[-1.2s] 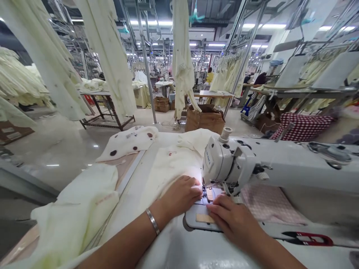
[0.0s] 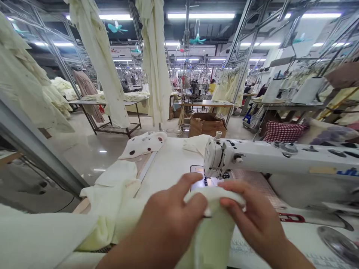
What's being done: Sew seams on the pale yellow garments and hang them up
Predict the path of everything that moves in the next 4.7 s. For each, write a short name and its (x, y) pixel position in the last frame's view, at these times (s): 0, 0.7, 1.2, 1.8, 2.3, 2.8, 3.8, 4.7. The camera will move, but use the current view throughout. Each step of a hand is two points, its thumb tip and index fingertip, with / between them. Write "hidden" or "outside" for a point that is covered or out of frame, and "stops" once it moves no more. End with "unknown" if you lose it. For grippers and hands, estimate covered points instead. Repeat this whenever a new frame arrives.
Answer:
pale yellow printed garment: (205, 232) (171, 223) (176, 222) (172, 224) (171, 226) (172, 221) (162, 214) (171, 191)
left hand: (194, 207)/(197, 210) (205, 207)/(206, 199) (199, 196)/(199, 199) (205, 198)/(204, 200) (203, 201)/(202, 203) (200, 199)/(200, 200) (204, 210)/(205, 209) (207, 198)/(210, 188)
right hand: (229, 203)/(223, 192) (219, 235)/(213, 227) (214, 231)/(217, 235) (213, 243)/(206, 247) (211, 253)/(206, 262) (211, 254)/(206, 263) (217, 250)/(215, 257) (217, 215)/(210, 216)

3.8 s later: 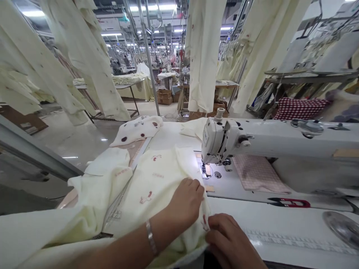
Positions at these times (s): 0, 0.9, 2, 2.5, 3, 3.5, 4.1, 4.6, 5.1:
pale yellow printed garment: (154, 202) (165, 178) (166, 175) (159, 184) (169, 192) (163, 184) (164, 173) (167, 171) (168, 173)
left hand: (200, 196)/(202, 195) (204, 184)/(207, 174) (202, 185)/(204, 180) (198, 194)/(201, 194) (199, 177)/(198, 182) (202, 186)/(205, 176) (202, 181)/(207, 173) (203, 183)/(207, 174) (201, 183)/(203, 180)
right hand: (212, 238)/(210, 245) (214, 202)/(206, 204) (216, 202)/(207, 205) (209, 215)/(203, 219) (211, 215)/(204, 218) (215, 202)/(206, 205) (216, 196)/(207, 200) (217, 197)/(208, 199) (214, 198)/(208, 199)

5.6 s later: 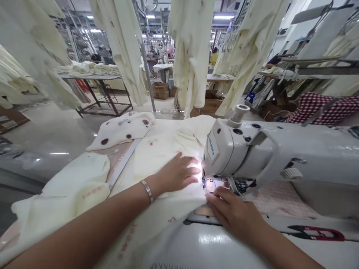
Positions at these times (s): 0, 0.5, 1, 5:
pale yellow printed garment: (154, 176) (156, 200) (146, 214) (144, 190)
left hand: (198, 179)/(198, 175) (196, 208)/(201, 198) (149, 246)/(156, 205) (175, 219)/(184, 200)
right hand: (215, 201)/(207, 196) outside/(91, 254) (207, 230)/(193, 214) (216, 189)/(223, 192)

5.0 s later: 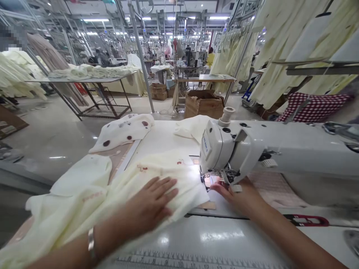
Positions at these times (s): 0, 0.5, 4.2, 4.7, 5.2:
pale yellow printed garment: (146, 187) (162, 216) outside stops
left hand: (175, 212)/(183, 195) (202, 214)/(207, 201) unknown
right hand: (212, 184)/(219, 187) (230, 188)/(225, 187) unknown

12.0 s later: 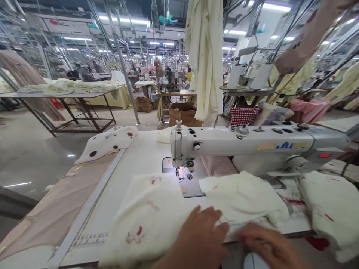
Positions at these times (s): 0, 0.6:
left hand: (219, 248)/(219, 223) (175, 213)/(179, 222)

